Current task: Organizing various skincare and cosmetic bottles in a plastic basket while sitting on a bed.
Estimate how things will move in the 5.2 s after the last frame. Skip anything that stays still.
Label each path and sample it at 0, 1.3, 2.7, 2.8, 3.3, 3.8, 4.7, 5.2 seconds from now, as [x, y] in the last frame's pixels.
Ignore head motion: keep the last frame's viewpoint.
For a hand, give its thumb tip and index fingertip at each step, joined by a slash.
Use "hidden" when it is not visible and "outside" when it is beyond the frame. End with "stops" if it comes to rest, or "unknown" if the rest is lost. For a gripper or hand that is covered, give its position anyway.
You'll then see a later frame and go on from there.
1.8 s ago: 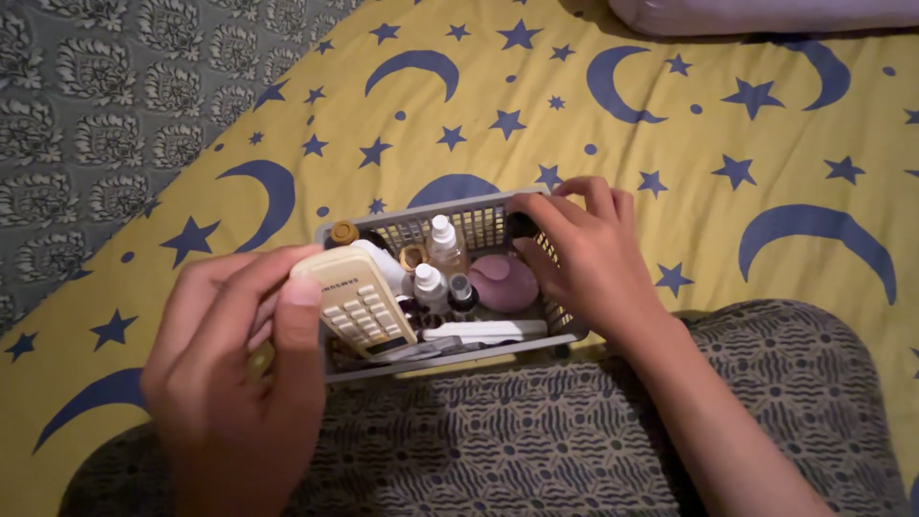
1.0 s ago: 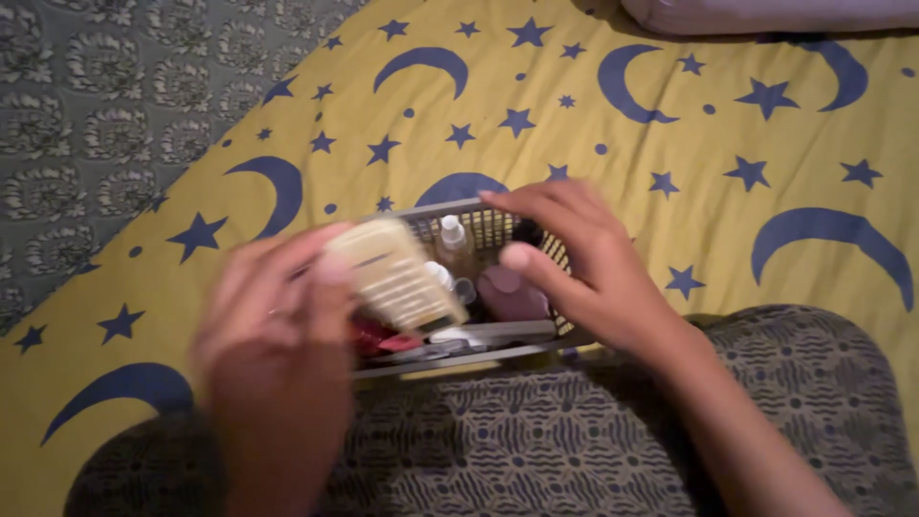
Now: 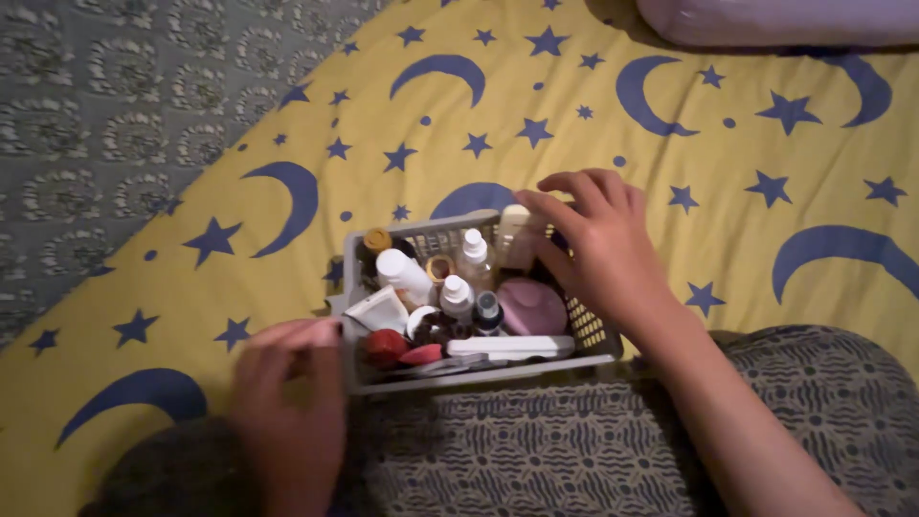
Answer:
gray plastic basket: [478, 302] [443, 320] [439, 290] stops
cream remote control: [517, 238] [495, 335] [495, 335] [495, 335] [495, 335] [496, 321] [494, 320] [498, 331]
black bottle: [482, 378] [482, 378] [482, 378] [482, 378] [482, 378] [464, 355] [426, 308] [449, 316]
left hand: [322, 331]/[319, 327] [392, 380]/[355, 340] [397, 288]/[339, 239] [399, 300]/[358, 270] [448, 359]/[418, 335] [494, 370]/[465, 345] [429, 306]/[416, 274] [443, 294]/[444, 272]
right hand: [539, 246]/[524, 196] [559, 286]/[556, 268] [626, 255]/[541, 309] [619, 253]/[535, 296] [545, 298]/[531, 281] [502, 347]/[512, 291] [498, 348]/[501, 284] [505, 356]/[513, 301]

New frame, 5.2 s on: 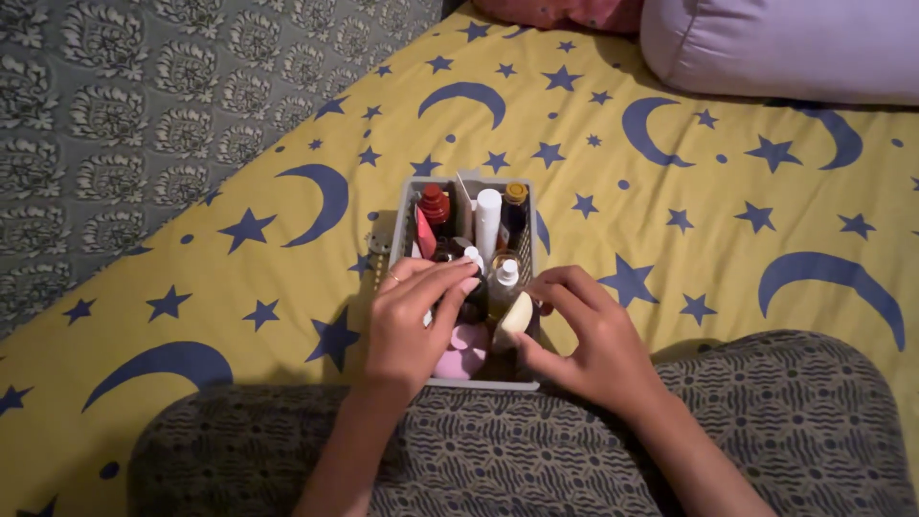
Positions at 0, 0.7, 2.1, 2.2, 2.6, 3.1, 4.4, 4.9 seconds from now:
cream remote control: [511, 323] [523, 319] [526, 329] [526, 327] [531, 321] [530, 309] [515, 324] [426, 366]
pink scalp brush: [462, 353] [462, 353] [462, 353] [462, 353] [462, 353] [481, 354] [368, 285] [350, 281]
left hand: [468, 284]/[470, 264] [474, 294]/[472, 276] [479, 291]/[485, 265] [479, 292]/[484, 267] [493, 286]/[481, 261] [474, 347]/[456, 331] [331, 292]/[351, 262] [317, 273]/[336, 250]
right hand: [519, 342]/[527, 294] [538, 326]/[559, 286] [535, 336]/[556, 297] [533, 336]/[556, 299] [535, 331]/[561, 293] [540, 319]/[565, 282] [528, 331]/[551, 293] [449, 381]/[447, 344]

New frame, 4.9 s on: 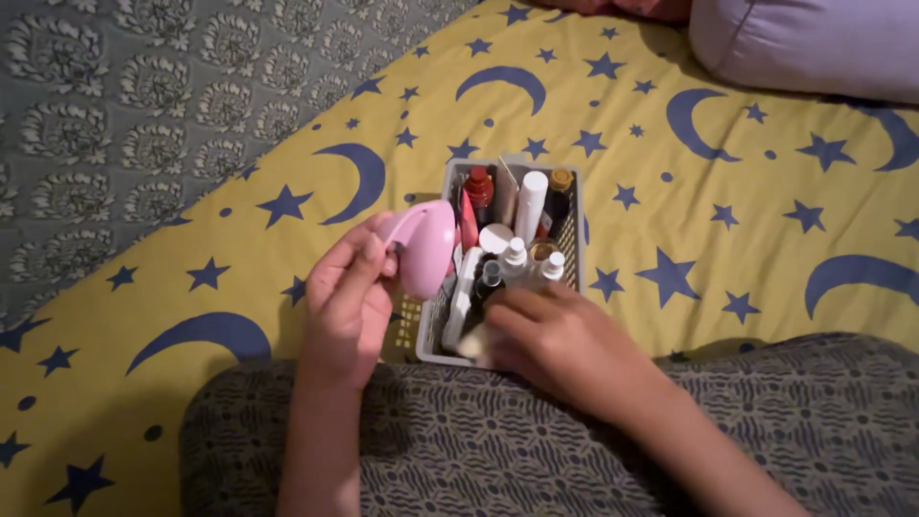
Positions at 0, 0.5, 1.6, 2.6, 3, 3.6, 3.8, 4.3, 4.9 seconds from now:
cream remote control: [481, 342] [485, 345] [485, 345] hidden hidden hidden hidden [480, 333] [469, 328]
white remote control: [461, 302] [461, 302] [450, 313] [487, 337] [485, 351] [485, 340] [485, 353] stops
pink scalp brush: [424, 247] [428, 251] [415, 245] [398, 236] [398, 239] [406, 244] stops
left hand: [371, 245]/[389, 224] [379, 249]/[394, 225] [371, 245]/[383, 224] [345, 240]/[381, 215] [347, 240]/[367, 216] [356, 247]/[370, 224] stops
right hand: [496, 361]/[496, 323] [502, 339]/[484, 321] [479, 299]/[463, 287] [503, 347]/[509, 327] [518, 353]/[516, 349] [523, 352]/[537, 341] [519, 362]/[525, 357] [495, 344]/[487, 319] [472, 349]/[473, 329]

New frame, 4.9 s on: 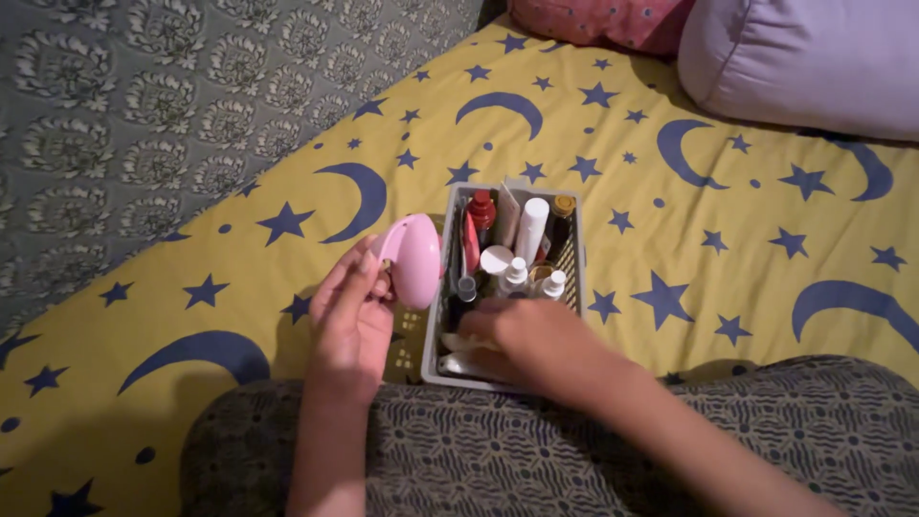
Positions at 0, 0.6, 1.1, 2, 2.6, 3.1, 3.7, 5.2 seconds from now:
cream remote control: [468, 342] [469, 335] [513, 352] [513, 352] [513, 352] [513, 352] [510, 359] [509, 382]
white remote control: [477, 368] [477, 368] [477, 368] [524, 367] [527, 364] [539, 330] [604, 291] [593, 287]
pink scalp brush: [412, 260] [413, 262] [467, 290] [614, 283] [636, 279] [636, 309] stops
left hand: [365, 261]/[379, 239] [366, 262]/[380, 241] [421, 287]/[431, 264] [498, 375]/[499, 340] [487, 351]/[487, 342] [500, 302]/[507, 303] [486, 350]/[486, 336] [484, 376]/[482, 366]
right hand: [472, 363]/[474, 343] [473, 342]/[484, 325] [526, 322]/[506, 294] [647, 279]/[632, 258] [665, 278]/[655, 258] [646, 285]/[670, 238] [586, 329]/[602, 309] [583, 331]/[594, 296]

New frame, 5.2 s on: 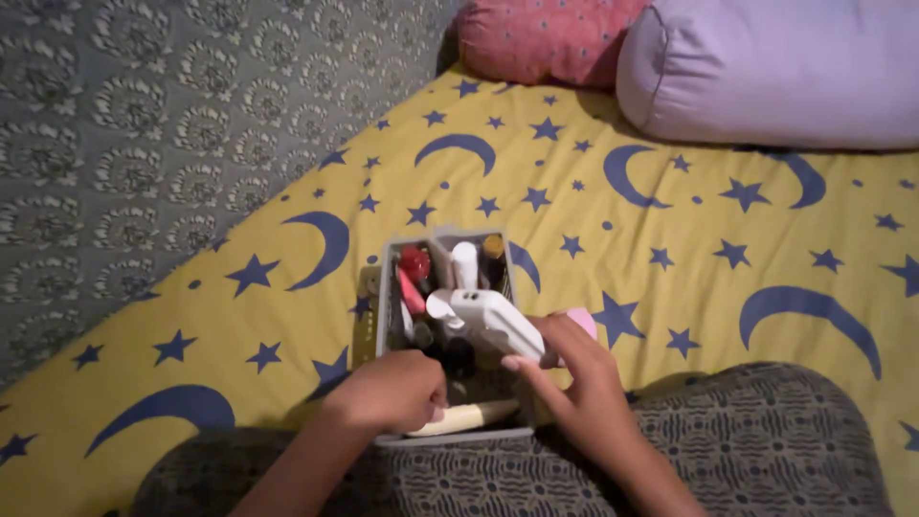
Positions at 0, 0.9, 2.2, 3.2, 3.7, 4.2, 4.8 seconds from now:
gray plastic basket: [452, 337] [452, 337] [452, 337] [452, 337] [452, 337] [452, 337] [465, 319]
cream remote control: [462, 418] [451, 420] [463, 412] [453, 419] [452, 413] [449, 408] [439, 389]
white remote control: [500, 325] [454, 390] [458, 389] [444, 399] [446, 392] [446, 385] [448, 366]
left hand: [434, 414]/[434, 404] [415, 398]/[413, 385] [420, 437]/[400, 388] [419, 432]/[418, 388] [423, 427]/[407, 389] [428, 411]/[415, 381] [403, 338]/[412, 314]
right hand: [509, 364]/[519, 330] [494, 397]/[470, 366] [521, 363]/[528, 352] [482, 408]/[501, 397] [488, 406]/[498, 397] [559, 320]/[538, 291] [579, 333]/[593, 327]

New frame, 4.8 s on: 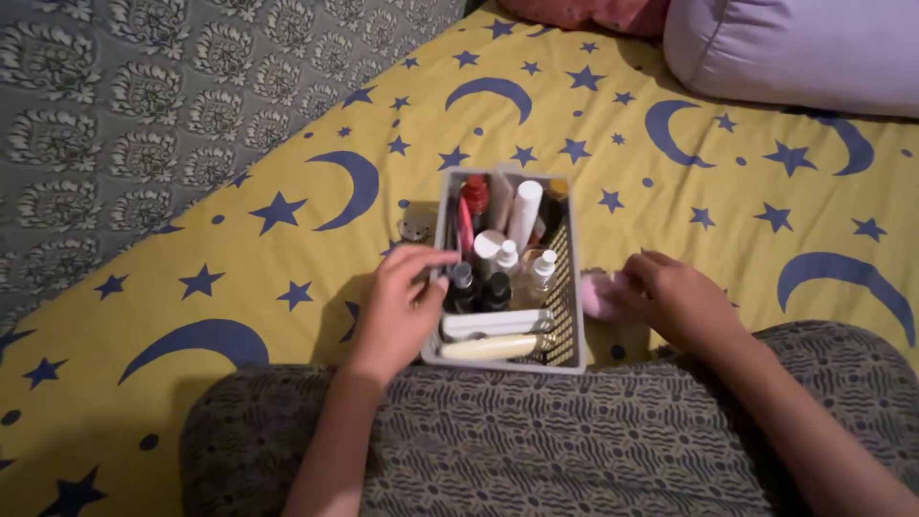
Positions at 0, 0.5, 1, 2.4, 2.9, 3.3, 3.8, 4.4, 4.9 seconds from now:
pink scalp brush: [603, 294] [621, 236] [519, 280] [625, 265] [461, 286] [452, 284] [463, 284] stops
black bottle: [497, 290] [497, 290] hidden [436, 248] [299, 282] [298, 280] [313, 280] [324, 284] [318, 308]
pink spray bottle with black top: [461, 287] [461, 287] [461, 287] [349, 239] [279, 324] [279, 325] [290, 324] [296, 323] hidden
clear spray bottle with white top: [504, 261] [504, 261] [504, 261] [504, 261] [500, 257] [498, 254] [495, 251] [546, 193] [715, 216]
left hand: [444, 284]/[454, 261] [436, 248]/[438, 227] [464, 269]/[448, 222] [378, 221]/[363, 195] [228, 243]/[240, 247] [232, 239]/[247, 244] [253, 239]/[261, 241] [255, 241]/[262, 243] [263, 226]/[289, 221]
right hand: [617, 291]/[631, 287] [627, 250]/[648, 249] [537, 292]/[542, 263] [640, 270]/[648, 269] [474, 283]/[482, 263] [455, 275]/[467, 267] [524, 256]/[507, 234] [573, 194]/[563, 175] [742, 220]/[738, 219]

